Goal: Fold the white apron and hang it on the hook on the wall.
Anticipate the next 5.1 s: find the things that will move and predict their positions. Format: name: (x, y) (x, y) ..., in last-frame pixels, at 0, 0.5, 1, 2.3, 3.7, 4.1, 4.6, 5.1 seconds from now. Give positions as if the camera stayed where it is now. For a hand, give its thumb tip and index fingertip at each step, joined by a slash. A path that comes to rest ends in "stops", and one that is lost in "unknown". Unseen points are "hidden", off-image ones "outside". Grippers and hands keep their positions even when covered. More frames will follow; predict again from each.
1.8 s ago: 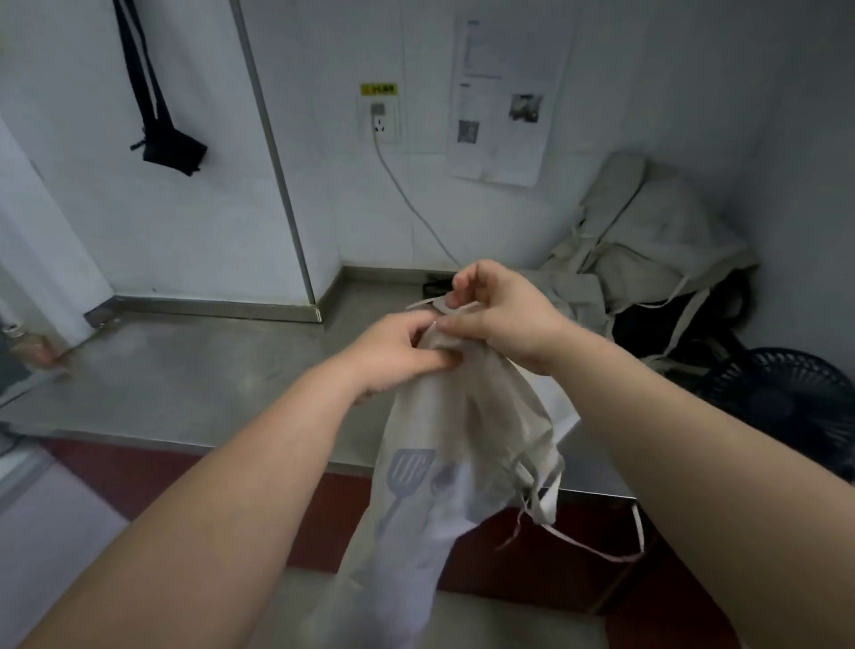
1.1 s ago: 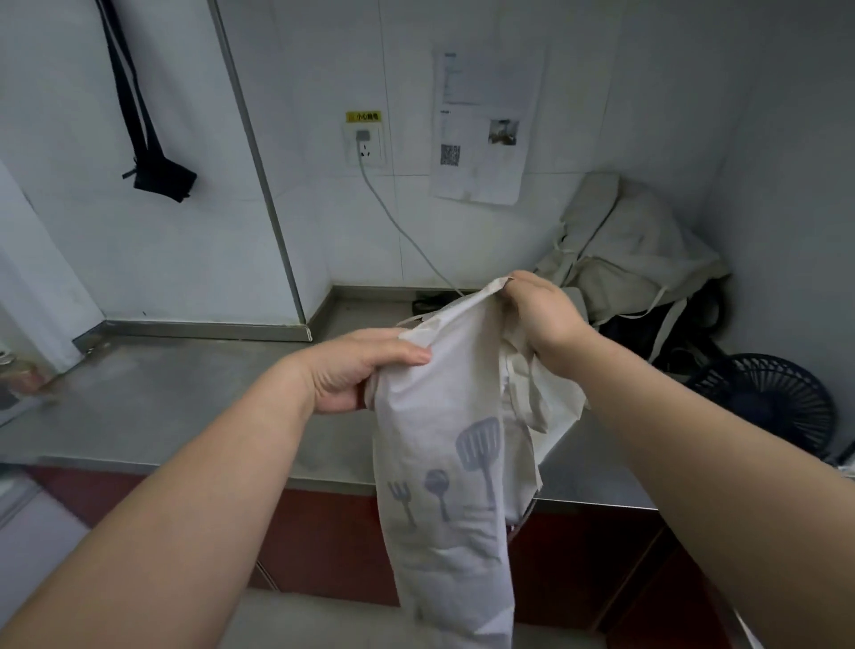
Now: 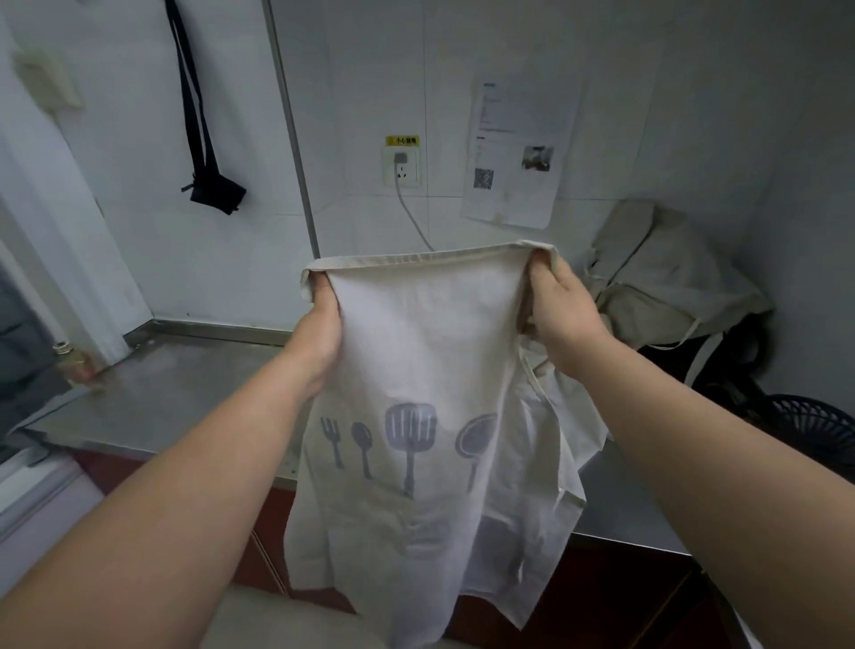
white apron with utensil print: (425, 448) (448, 477) (410, 475) (390, 383) (387, 398) (383, 400) (380, 383) (379, 392)
left hand: (316, 260)/(354, 296) (366, 323)/(363, 316) (331, 311)/(314, 320) (334, 255)/(333, 273) (358, 430)/(350, 409) (324, 442)/(310, 442) (354, 443)/(355, 449) (348, 433)/(360, 412)
right hand: (533, 246)/(507, 254) (481, 344)/(524, 343) (494, 333)/(520, 341) (473, 243)/(469, 238) (426, 429)/(440, 427) (446, 460)/(450, 455) (399, 418)/(396, 421) (400, 442)/(406, 453)

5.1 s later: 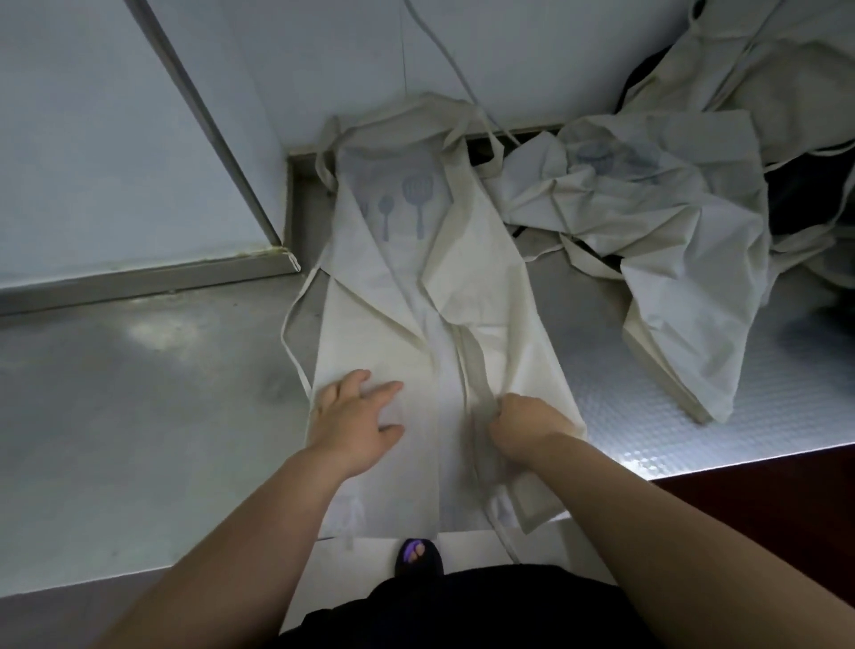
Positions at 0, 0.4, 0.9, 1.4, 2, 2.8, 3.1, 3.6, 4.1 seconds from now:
white apron with utensil print: (421, 335) (417, 337) (432, 324) (440, 311) (441, 310) (427, 329) (433, 317) (437, 304) (440, 292)
left hand: (405, 418)/(401, 374) (398, 360)/(403, 359) (431, 258)/(431, 250) (449, 256)/(466, 238) (448, 246)/(449, 250) (342, 289)/(340, 278) (348, 271)/(364, 285) (395, 242)/(392, 219) (424, 229)/(422, 241)
right hand: (496, 410)/(498, 412) (458, 347)/(474, 368) (489, 289)/(494, 260) (502, 277)/(502, 243) (468, 278)/(484, 234) (400, 302)/(396, 277) (432, 256)/(447, 257) (412, 247)/(428, 210) (458, 216)/(458, 220)

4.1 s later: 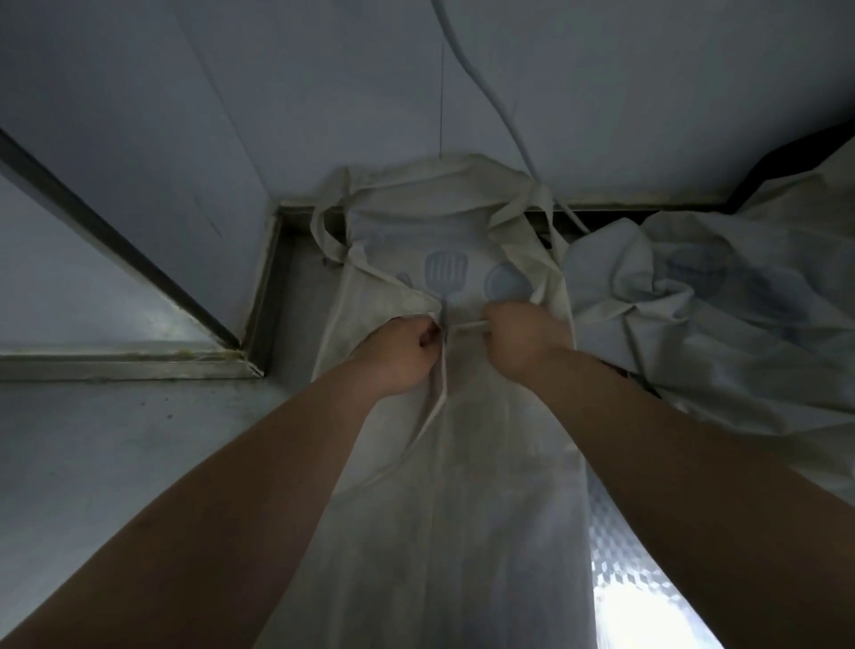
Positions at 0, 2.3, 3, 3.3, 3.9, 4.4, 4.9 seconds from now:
white apron with utensil print: (448, 428) (447, 417) (453, 412) (453, 401) (459, 401) (454, 413) (457, 414)
left hand: (439, 336)/(434, 349) (451, 341)/(437, 304) (492, 337)/(473, 326) (474, 332)/(465, 324) (479, 337)/(462, 310) (450, 332)/(444, 312) (432, 303)/(429, 304)
right hand: (488, 324)/(487, 325) (527, 318)/(536, 315) (534, 318)/(528, 317) (535, 285)/(537, 289) (585, 210)/(583, 226) (488, 304)/(502, 298) (498, 307)/(497, 316)

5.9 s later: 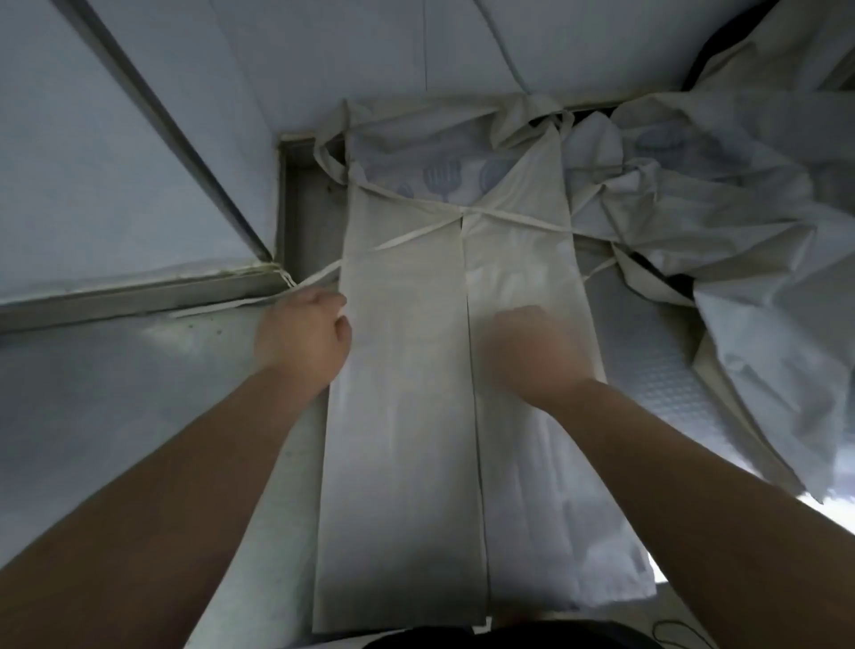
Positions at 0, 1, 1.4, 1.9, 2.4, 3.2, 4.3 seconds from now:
white apron with utensil print: (465, 348) (474, 354) (490, 384) (500, 400) (491, 394) (488, 397) (479, 396)
left hand: (341, 310)/(335, 296) (449, 520)/(437, 479) (531, 565)/(523, 506) (516, 548)/(517, 497) (465, 591)/(451, 537) (493, 611)/(477, 583) (441, 564)/(451, 553)
right hand: (492, 342)/(495, 313) (550, 467)/(545, 434) (627, 513)/(628, 481) (632, 576)/(657, 598) (554, 581)/(538, 539) (519, 593)/(507, 538) (534, 544)/(554, 550)

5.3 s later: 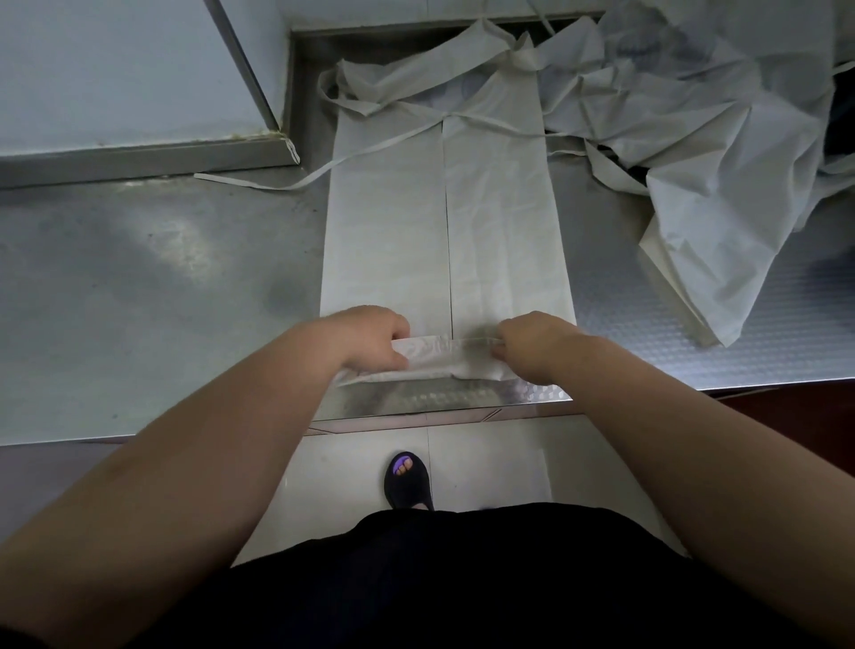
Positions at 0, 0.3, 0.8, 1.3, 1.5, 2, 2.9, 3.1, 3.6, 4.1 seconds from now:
left hand: (401, 355)/(394, 350) (369, 348)/(360, 343) (376, 378)/(374, 352) (449, 389)/(439, 359) (445, 374)/(434, 375) (404, 341)/(395, 355) (403, 333)/(378, 330) (362, 351)/(343, 336) (347, 351)/(353, 328) (414, 398)/(409, 346)
right hand: (512, 352)/(509, 356) (524, 342)/(522, 346) (538, 336)/(528, 334) (533, 332)/(527, 332) (534, 329)/(527, 330) (534, 328)/(532, 332) (449, 359)/(474, 354) (449, 358)/(474, 345) (450, 360)/(477, 350) (560, 350)/(558, 332)

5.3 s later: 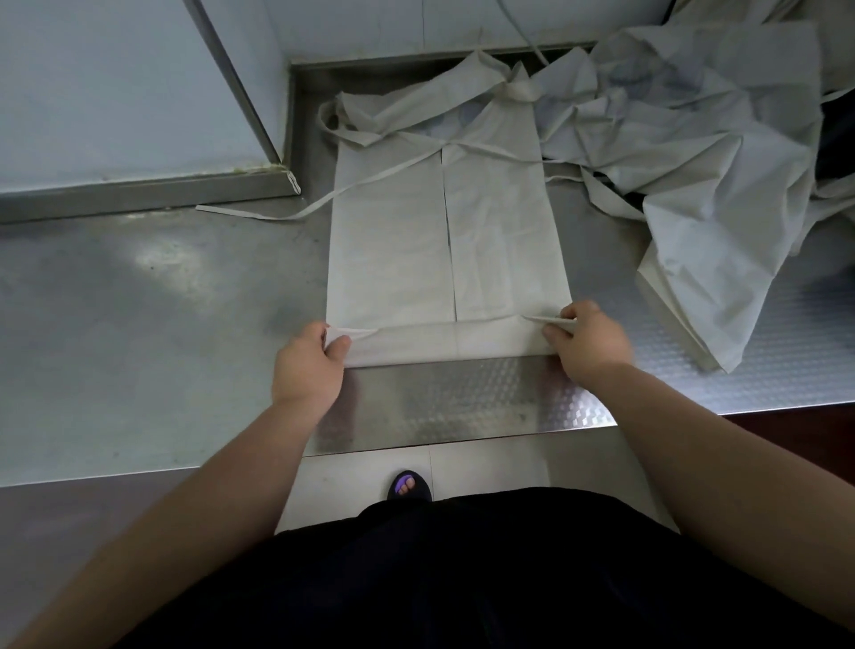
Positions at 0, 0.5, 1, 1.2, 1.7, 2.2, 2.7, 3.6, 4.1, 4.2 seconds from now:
white apron with utensil print: (448, 221) (447, 220) (447, 199) (442, 220) (442, 230) (441, 226) (439, 222) (434, 243) (432, 257) (430, 269)
left hand: (339, 334)/(328, 337) (390, 368)/(374, 340) (354, 320)/(363, 319) (336, 324)/(336, 322) (344, 346)/(350, 339) (338, 320)/(337, 314) (376, 342)/(362, 321) (329, 332)/(351, 319) (343, 331)/(343, 333) (332, 328)/(332, 330)
right hand: (547, 321)/(561, 313) (518, 356)/(524, 318) (550, 326)/(539, 309) (554, 321)/(550, 315) (519, 352)/(522, 317) (538, 329)/(548, 306) (507, 345)/(520, 303) (534, 314)/(541, 304) (512, 352)/(534, 316) (523, 341)/(541, 321)

